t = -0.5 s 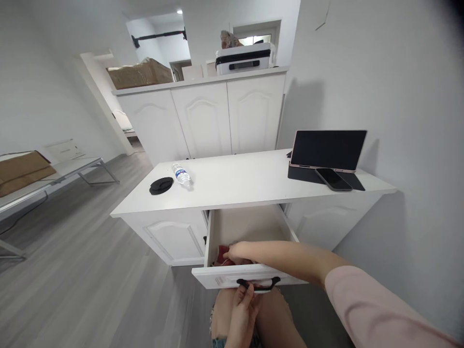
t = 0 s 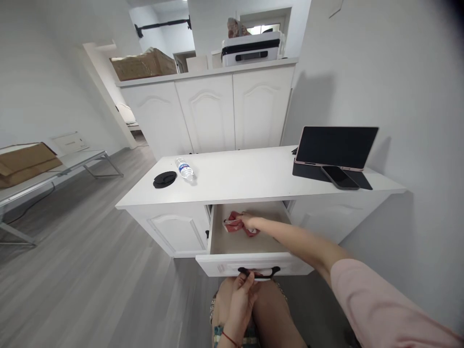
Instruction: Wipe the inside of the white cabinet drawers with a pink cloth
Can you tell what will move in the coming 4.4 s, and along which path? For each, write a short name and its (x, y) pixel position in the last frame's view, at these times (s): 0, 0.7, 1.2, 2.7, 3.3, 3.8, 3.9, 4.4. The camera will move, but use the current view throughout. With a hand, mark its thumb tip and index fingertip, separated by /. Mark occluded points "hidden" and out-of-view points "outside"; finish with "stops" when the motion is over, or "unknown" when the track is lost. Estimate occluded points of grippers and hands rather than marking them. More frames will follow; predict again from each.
pink cloth: hidden (293, 242) (242, 238) (258, 259) (249, 240) (315, 242) (334, 248) (321, 264)
white drawer with black handle: (252, 255) (253, 232) hidden (257, 233) (257, 233) (254, 231) (255, 230) (252, 215)
left hand: (254, 273)/(253, 272) (250, 254)/(249, 257) unknown

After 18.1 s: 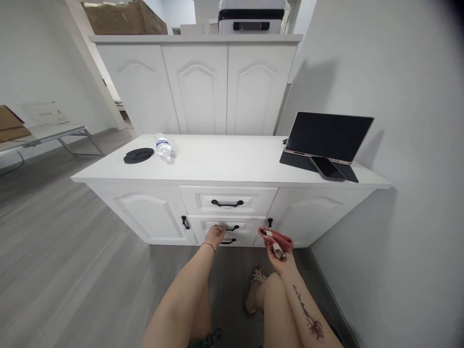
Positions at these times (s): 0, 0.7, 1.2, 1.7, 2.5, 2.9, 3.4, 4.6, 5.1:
pink cloth: hidden hidden hidden (283, 267) (253, 216) (239, 194) (199, 231) (218, 231) (209, 211)
white drawer with black handle: (228, 200) (228, 200) (226, 200) (226, 199) (226, 221) (227, 231) (226, 245) (230, 241) (231, 236)
left hand: (217, 223)/(219, 223) (222, 228)/(219, 221) (221, 204)/(220, 203) (221, 205)/(218, 205) (220, 239)/(217, 242) (220, 252)/(217, 254) (218, 264)/(218, 264) (211, 252)/(225, 243) (214, 226)/(219, 210)

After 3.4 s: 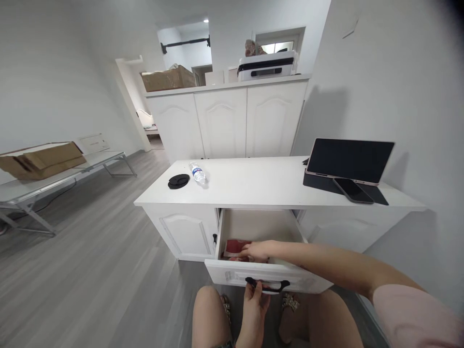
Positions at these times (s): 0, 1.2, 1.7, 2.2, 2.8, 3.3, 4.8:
pink cloth: (237, 249) (256, 250) (243, 230) hidden hidden (281, 241) hidden
white drawer with black handle: (262, 264) (269, 260) (269, 256) (271, 254) (270, 251) (264, 257) (267, 256)
left hand: (260, 281)/(258, 282) (253, 270)/(263, 262) (250, 244)/(251, 229) unknown
right hand: (252, 267)/(239, 261) (283, 275)/(274, 262) (282, 274)/(274, 262) (279, 273)/(273, 261) (280, 273)/(274, 261) (278, 275)/(273, 262) (327, 279)/(322, 265)

